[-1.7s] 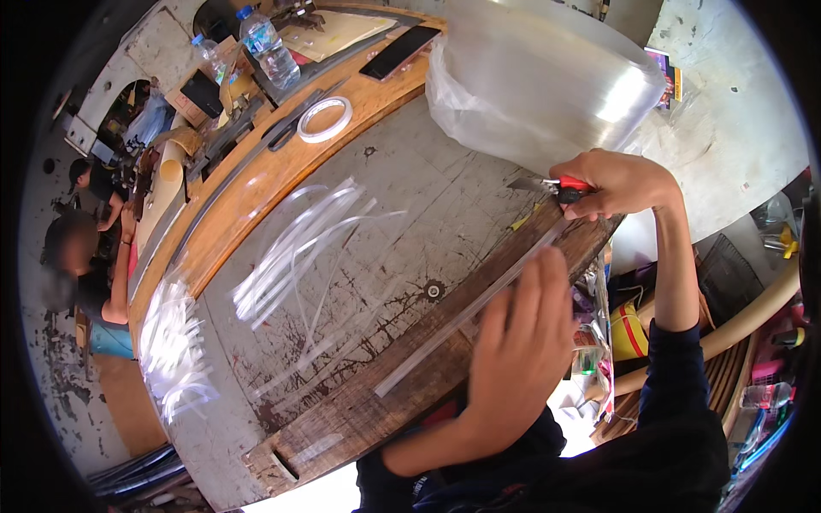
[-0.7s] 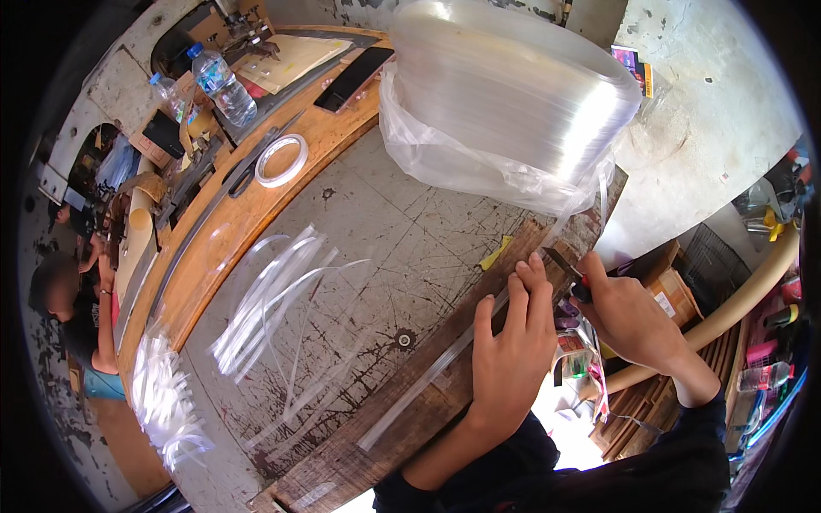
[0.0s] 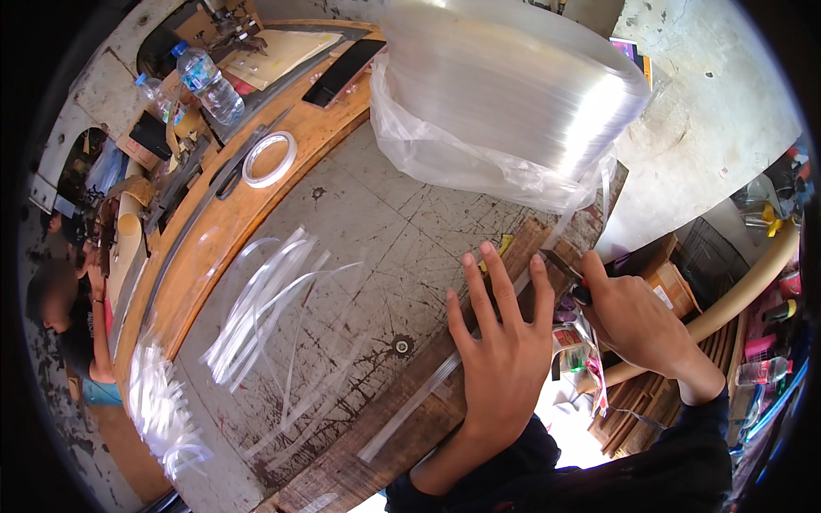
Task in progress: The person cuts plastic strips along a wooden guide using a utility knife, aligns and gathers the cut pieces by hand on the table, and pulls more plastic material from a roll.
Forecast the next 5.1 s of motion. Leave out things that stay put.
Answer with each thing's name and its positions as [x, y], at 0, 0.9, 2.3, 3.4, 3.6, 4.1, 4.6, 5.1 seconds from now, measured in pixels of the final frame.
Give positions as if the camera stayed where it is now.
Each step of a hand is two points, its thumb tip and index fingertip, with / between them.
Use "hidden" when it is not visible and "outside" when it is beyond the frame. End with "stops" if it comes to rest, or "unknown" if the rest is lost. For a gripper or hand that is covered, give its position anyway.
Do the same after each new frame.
red and black utility knife: [579, 289] [591, 296] [625, 250] [619, 241] [575, 395] [635, 283] [557, 391] [591, 301]
clear plastic strip: hidden hidden hidden hidden [579, 323] [469, 465] [449, 471] [454, 467]
left hand: [535, 310]/[529, 262] [526, 315]/[537, 267] [539, 297]/[520, 259] [463, 475]/[465, 457] [527, 450]/[514, 419] outside [450, 504]/[440, 500] outside
right hand: [593, 303]/[598, 280] [605, 310]/[599, 283] [610, 267]/[621, 254] [605, 224]/[600, 222] [540, 396]/[533, 382] [617, 275]/[612, 265] [536, 381]/[517, 370] [583, 309]/[582, 315]

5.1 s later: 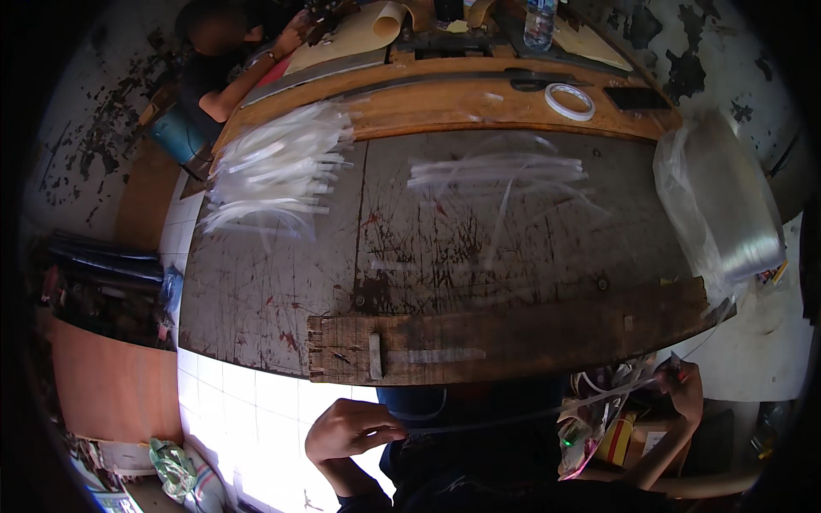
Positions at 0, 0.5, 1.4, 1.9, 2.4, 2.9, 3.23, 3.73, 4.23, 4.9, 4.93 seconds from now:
red and black utility knife: [670, 372] [642, 388] [562, 422] [462, 321] [436, 324] [434, 329] [433, 328] [426, 329] [562, 324] [682, 299] [682, 299]
clear plastic strip: [513, 418] [510, 388] [533, 414] [431, 356] [414, 355] [411, 358] [408, 358] [408, 358] [476, 355] [519, 348] [519, 347]
left hand: [400, 437]/[397, 430] [473, 441]/[470, 434] [516, 426]/[511, 419] [355, 368]/[342, 363] [389, 375]/[372, 355] [390, 373]/[377, 358] [390, 373]/[378, 356] [413, 383]/[395, 366] [407, 381]/[391, 362] [443, 391]/[426, 353] [443, 392]/[427, 353]
right hand: [661, 374]/[658, 378] [568, 424]/[561, 395] [542, 436]/[532, 412] [444, 358]/[474, 367] [424, 356]/[458, 365] [421, 361]/[454, 369] [420, 359]/[453, 366] [416, 361]/[444, 365] [542, 359]/[564, 356] [656, 321]/[670, 323] [656, 321]/[670, 323]

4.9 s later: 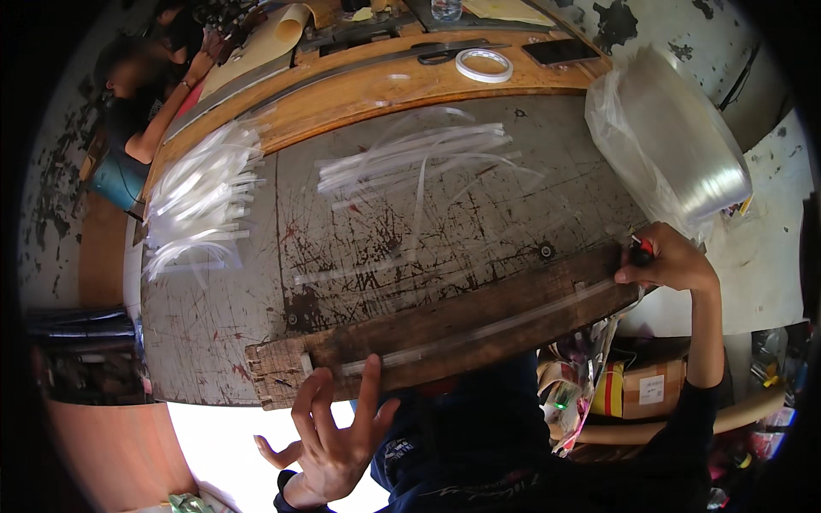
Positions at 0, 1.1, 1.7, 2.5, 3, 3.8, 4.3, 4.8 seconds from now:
red and black utility knife: [641, 250] [634, 251] [663, 241] [587, 336] [581, 342] [577, 369] [578, 374] [576, 333]
clear plastic strip: [464, 337] [431, 348] [453, 341] [458, 342] [455, 342] [462, 336] [470, 309] [448, 345]
left hand: [395, 397]/[368, 362] [508, 375]/[493, 323] [565, 334]/[578, 298] [555, 343]/[565, 310] [554, 340]/[560, 313] [566, 341]/[557, 327] [563, 326]/[561, 324] [550, 333]/[552, 310]
right hand: [616, 278]/[633, 277] [612, 280]/[644, 283] [640, 263]/[649, 253] [578, 361]/[597, 334] [568, 366]/[591, 347] [563, 388]/[586, 361] [560, 389]/[586, 363] [566, 355]/[588, 344]

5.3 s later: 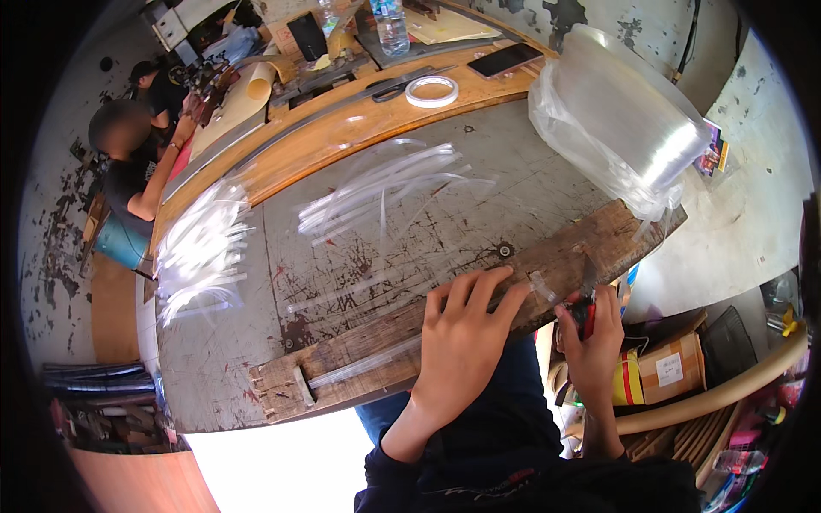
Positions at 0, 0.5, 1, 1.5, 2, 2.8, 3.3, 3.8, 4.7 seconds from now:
red and black utility knife: [584, 312] [581, 332] [582, 349] [557, 347] [488, 330] [331, 347] [330, 353] [328, 355] [372, 342]
clear plastic strip: [404, 349] [419, 344] [467, 219] [495, 185] stops
clear plastic strip: hidden hidden hidden hidden [426, 364] [335, 379] [335, 384] [332, 386] [356, 376]
left hand: [504, 308]/[517, 288] [519, 294]/[528, 273] [509, 269]/[510, 242] [506, 281]/[473, 271] [382, 361]/[370, 341] [325, 404]/[319, 393] [327, 408]/[320, 398] [336, 415]/[331, 409] [357, 415]/[335, 386]
right hand: [559, 311]/[579, 297] [557, 334]/[565, 332] [565, 364]/[566, 356] [534, 363]/[532, 352] [459, 360]/[463, 350] [336, 376]/[368, 376] [330, 383]/[367, 383] [331, 382]/[365, 383] [377, 372]/[414, 361]

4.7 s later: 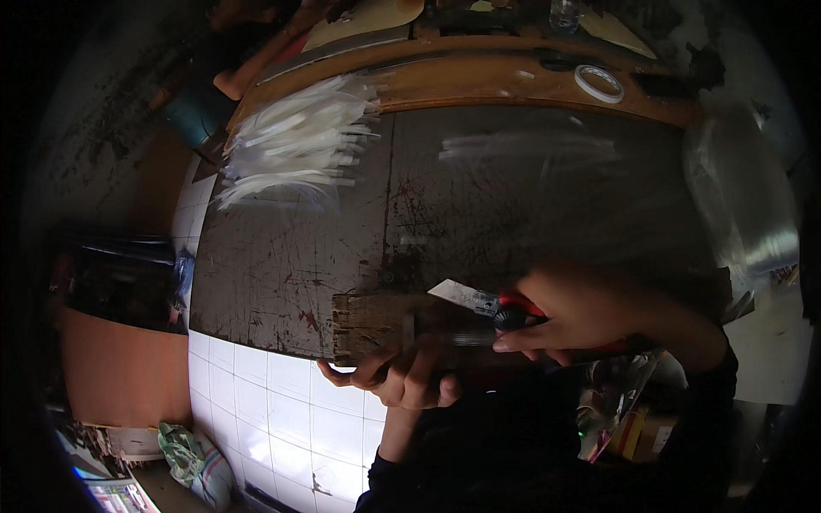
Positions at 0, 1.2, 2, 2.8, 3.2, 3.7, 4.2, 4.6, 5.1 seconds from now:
red and black utility knife: [508, 310] [693, 286] [681, 290] [663, 351] [647, 353] [644, 359] [636, 379] [630, 373] [692, 378]
clear plastic strip: [472, 340] [552, 335] [549, 332] [525, 333] [532, 335] [534, 337] [541, 341] [543, 339] [529, 332]
left hand: [453, 382]/[435, 342] [464, 381]/[451, 346] [463, 380]/[448, 341] [611, 367]/[617, 328] [620, 348]/[639, 319] [619, 342]/[637, 321] [625, 337]/[628, 305] [621, 337]/[617, 303] [625, 328]/[640, 298]
right hand: [505, 344]/[540, 344] [668, 314]/[698, 311] [660, 319]/[692, 300] [646, 370]/[664, 363] [632, 369]/[653, 365] [627, 371]/[648, 372] [622, 393]/[645, 378] [618, 394]/[623, 354] [677, 381]/[685, 374]

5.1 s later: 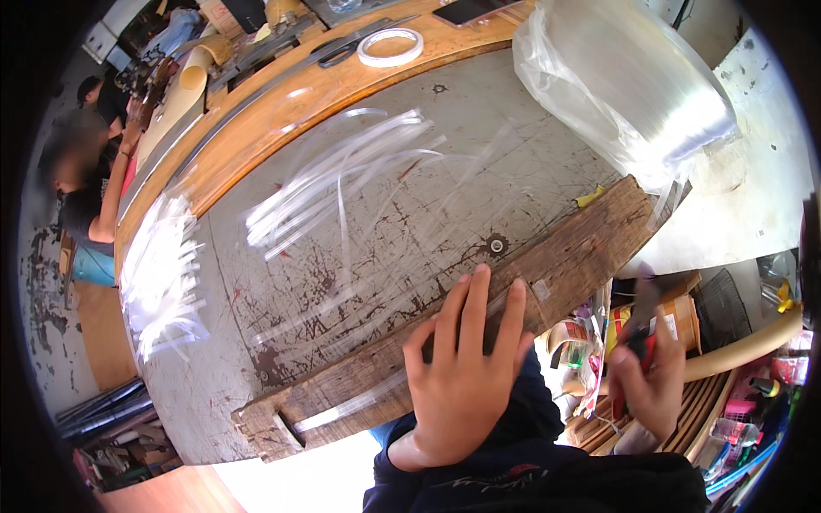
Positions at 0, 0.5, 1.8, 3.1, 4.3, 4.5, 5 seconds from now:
red and black utility knife: [635, 333] [687, 242] [672, 296] [618, 316] [524, 415] [509, 417] [347, 383]
clear plastic strip: [387, 386] [363, 362] hidden hidden hidden hidden hidden
clear plastic strip: hidden hidden [491, 426] [483, 408] [481, 426] [470, 428] [328, 422]
left hand: [512, 324]/[515, 285] [479, 267]/[491, 211] [329, 482]/[332, 476] [428, 446]/[430, 437] [471, 436]/[464, 428] [455, 435]/[443, 428] [315, 448]/[300, 439]
right hand: [613, 348]/[624, 330] [686, 216]/[685, 207] [652, 295]/[652, 294] [603, 330]/[602, 324] [508, 435]/[484, 417] [500, 443]/[479, 420] [344, 429]/[381, 415]

